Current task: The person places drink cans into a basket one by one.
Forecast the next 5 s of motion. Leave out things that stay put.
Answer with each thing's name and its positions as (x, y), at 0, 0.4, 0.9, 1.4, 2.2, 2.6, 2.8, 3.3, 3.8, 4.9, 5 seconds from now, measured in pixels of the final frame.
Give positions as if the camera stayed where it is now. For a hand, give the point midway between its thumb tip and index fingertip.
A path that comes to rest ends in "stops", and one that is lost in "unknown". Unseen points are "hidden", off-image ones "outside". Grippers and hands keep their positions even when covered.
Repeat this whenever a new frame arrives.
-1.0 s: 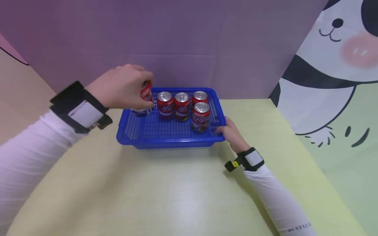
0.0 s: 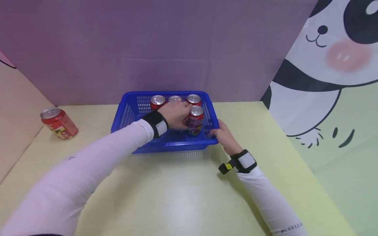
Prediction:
red drink can with yellow patch: (59, 124) (59, 124) (59, 124) (59, 124) (59, 124) (59, 124) (59, 124) (59, 124) (63, 126) (72, 91) (84, 87)
left hand: (189, 120) (189, 120) (190, 121) (176, 108) (79, 98) (75, 101) (76, 101) (77, 107) (72, 127) (78, 97) (90, 93)

